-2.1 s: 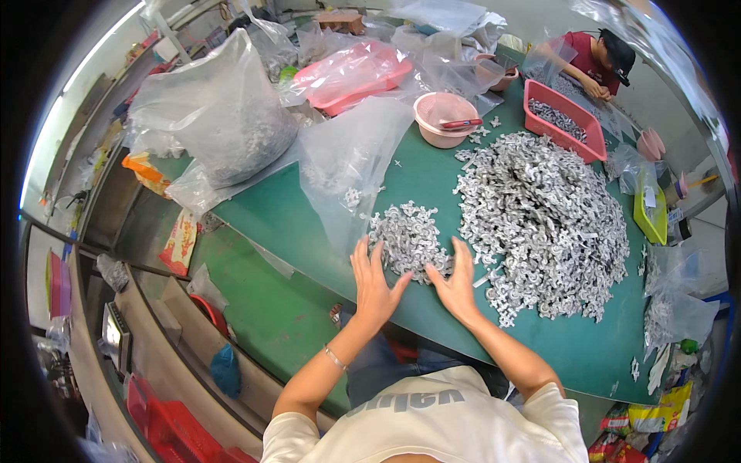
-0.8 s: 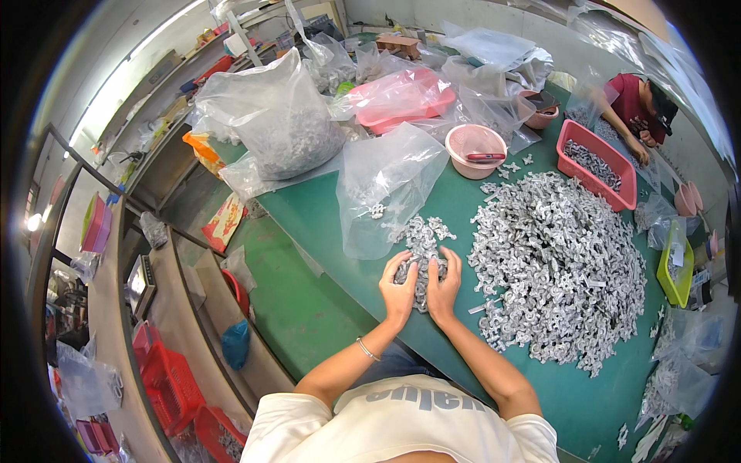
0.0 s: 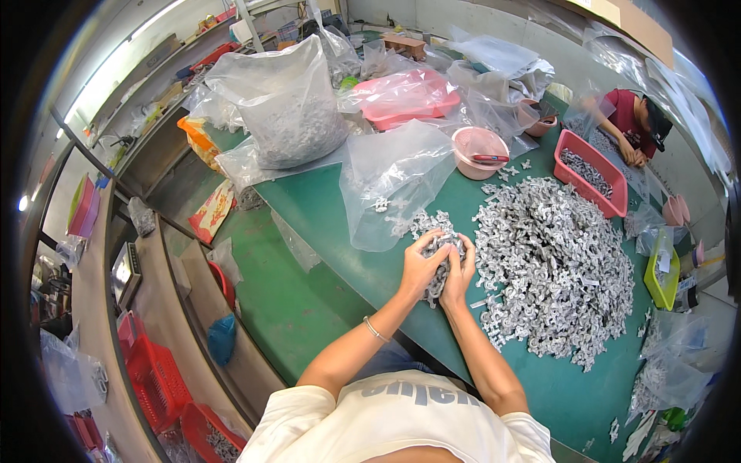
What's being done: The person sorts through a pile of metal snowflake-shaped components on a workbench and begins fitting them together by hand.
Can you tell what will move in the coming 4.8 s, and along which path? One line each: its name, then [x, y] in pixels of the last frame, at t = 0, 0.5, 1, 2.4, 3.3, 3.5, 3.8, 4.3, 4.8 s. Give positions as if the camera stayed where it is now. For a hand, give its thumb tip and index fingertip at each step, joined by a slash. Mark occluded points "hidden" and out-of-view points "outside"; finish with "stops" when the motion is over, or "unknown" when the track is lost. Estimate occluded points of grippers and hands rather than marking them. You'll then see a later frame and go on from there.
large handful of metal pieces: [442, 255] [438, 244] [446, 236] hidden hidden hidden hidden hidden hidden
left hand: [446, 247]/[442, 235] [435, 232]/[436, 225] [437, 222]/[444, 219] [251, 59]/[255, 64] [401, 229]/[403, 208] [406, 222]/[410, 203] [414, 231]/[417, 217] [407, 295]/[419, 241] [417, 273]/[417, 241]
right hand: [453, 248]/[458, 236] [440, 243]/[457, 227] [444, 236]/[472, 221] [274, 68]/[280, 66] [420, 222]/[420, 211] [423, 228]/[420, 219] [425, 250]/[427, 231] [431, 319]/[436, 251] [418, 305]/[442, 247]

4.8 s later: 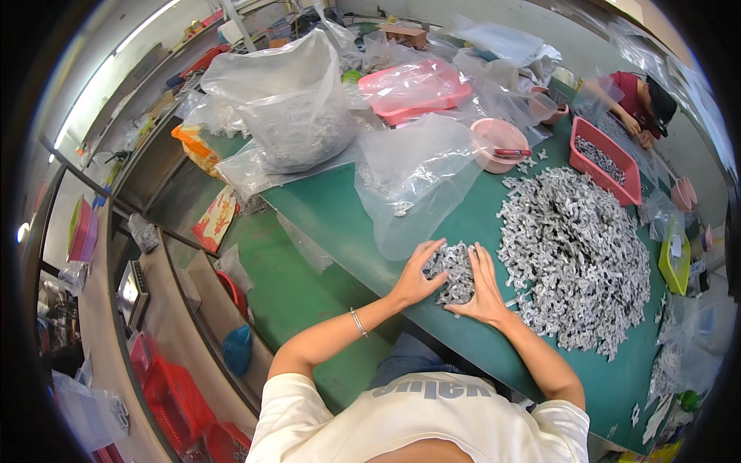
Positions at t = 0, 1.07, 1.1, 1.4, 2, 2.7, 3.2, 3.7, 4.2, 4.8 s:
handful of metal pieces: [453, 273] [456, 264] [456, 263] [456, 260] [453, 256] [427, 247] [444, 260] [424, 239] [240, 47] hidden
left hand: [447, 275]/[446, 242] [446, 247]/[443, 234] [446, 246]/[443, 234] [449, 244]/[446, 234] [447, 234]/[445, 229] [426, 230]/[436, 230] [447, 220]/[463, 229] [421, 194]/[442, 195] [248, 43]/[258, 44] [274, 146]/[283, 129]
right hand: [449, 308]/[472, 248] [473, 255]/[486, 241] [473, 253]/[485, 240] [472, 244]/[479, 232] [472, 241]/[475, 229] [437, 229]/[435, 218] [461, 230]/[456, 222] [455, 193]/[443, 186] [261, 21]/[264, 30] [473, 147]/[466, 140]

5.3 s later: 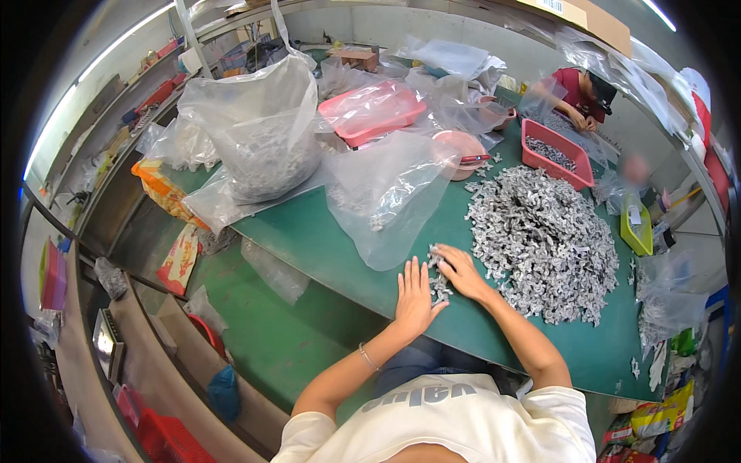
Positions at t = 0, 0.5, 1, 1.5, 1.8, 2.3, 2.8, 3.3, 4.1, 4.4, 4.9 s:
small handful of metal pieces: [438, 279] [445, 296] [440, 289] [413, 262] [393, 258] hidden hidden hidden hidden hidden hidden
few silver metal pieces: hidden hidden hidden [432, 300] [424, 300] [418, 304] [449, 287] [321, 105] hidden hidden hidden
left hand: [447, 303]/[426, 265] [445, 306]/[450, 278] [441, 298]/[444, 280] [423, 259]/[419, 255] [391, 239]/[392, 234] [247, 67]/[245, 79] [277, 144]/[271, 128] [413, 303]/[412, 284] [470, 332]/[475, 309] [499, 314]/[500, 283] [538, 339]/[539, 312]
right hand: [439, 267]/[434, 252] [464, 284]/[466, 268] [465, 284]/[465, 268] [449, 297]/[453, 277] [432, 313]/[431, 290] [423, 312]/[427, 297] [448, 296]/[450, 285] [332, 111]/[335, 100] [495, 310]/[500, 294] [510, 325]/[513, 315] [565, 331]/[569, 323]

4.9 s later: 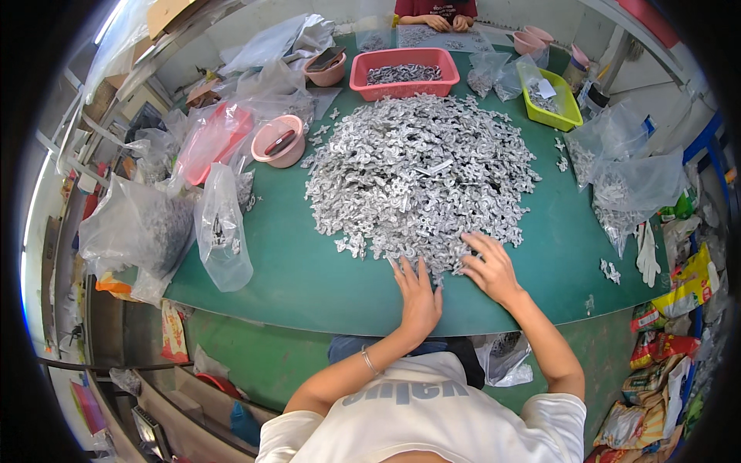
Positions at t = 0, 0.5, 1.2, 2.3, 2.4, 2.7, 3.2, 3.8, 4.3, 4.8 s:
silver cross-shaped metal piece: hidden [448, 273] [394, 273] [364, 292] [362, 289] [359, 293] [346, 275] [276, 268] stops
silver cross-shaped metal piece: hidden hidden hidden hidden hidden hidden hidden hidden [389, 286] [361, 289]
left hand: [438, 289]/[421, 260] [424, 299]/[425, 271] [396, 282]/[402, 276] [381, 303]/[395, 287] [381, 304]/[393, 285] [376, 309]/[386, 287] [348, 282]/[355, 267] [330, 279]/[332, 262] [382, 300]/[388, 273] [381, 308]/[389, 284]
right hand: [466, 270]/[467, 260] [456, 276]/[463, 244] [428, 287]/[421, 290] [406, 314]/[401, 295] [405, 314]/[400, 295] [404, 316]/[405, 298] [427, 300]/[430, 277] [455, 267]/[457, 259] [419, 287]/[417, 282] [402, 316]/[411, 285]

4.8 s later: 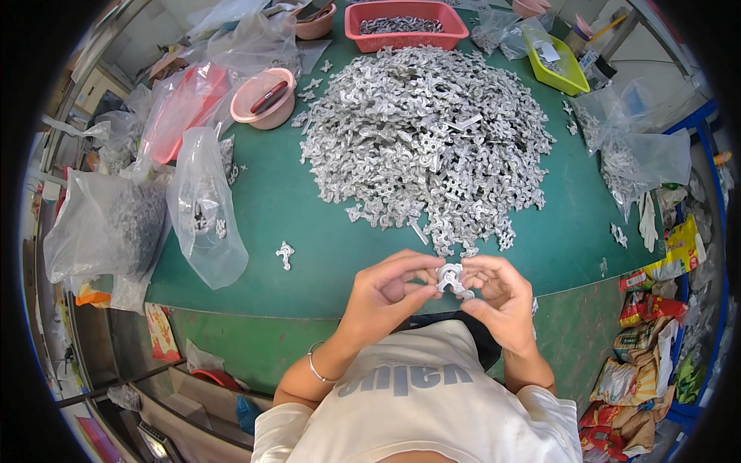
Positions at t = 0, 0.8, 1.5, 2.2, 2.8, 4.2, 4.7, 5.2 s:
silver cross-shaped metal piece: [453, 280] [457, 300] [356, 255] [285, 259] [285, 259] hidden hidden hidden
silver cross-shaped metal piece: hidden hidden hidden [444, 281] [446, 288] hidden [292, 262] [292, 262]
silver cross-shaped metal piece: hidden hidden hidden hidden hidden hidden [446, 261] [451, 277]
left hand: [434, 291]/[442, 260] [441, 308]/[457, 269] [348, 255]/[352, 236] [431, 291]/[442, 258] [427, 298]/[434, 271] [311, 249]/[305, 238] [439, 288]/[432, 250] [429, 290]/[434, 274]
right hand: [460, 297]/[467, 260] [458, 333]/[478, 304] [466, 258]/[473, 247] [456, 275]/[450, 267] [456, 306]/[462, 297] [477, 216]/[480, 210] [459, 264]/[457, 260] [463, 286]/[472, 273]

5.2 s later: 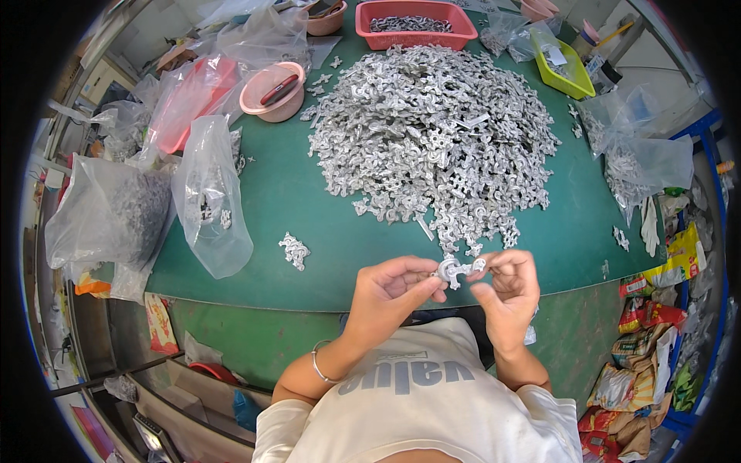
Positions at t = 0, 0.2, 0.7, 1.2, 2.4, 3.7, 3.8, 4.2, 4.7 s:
silver cross-shaped metal piece: [457, 270] [459, 277] [462, 285] [459, 288] [452, 303] [506, 335] [512, 332] [531, 316] [542, 299]
left hand: [435, 283]/[441, 267] [435, 286]/[443, 272] [436, 289]/[446, 280] [438, 285]/[437, 302] [438, 283]/[449, 282] [496, 337]/[499, 318] [501, 336]/[505, 316] [518, 317]/[523, 301] [528, 293]/[539, 279]
right hand: [469, 280]/[478, 266] [473, 285]/[482, 265] [474, 293]/[485, 278] [486, 282]/[483, 293] [484, 298]/[478, 305] [509, 350]/[528, 338] [515, 345]/[533, 333] [529, 328]/[546, 318] [538, 312]/[558, 303]

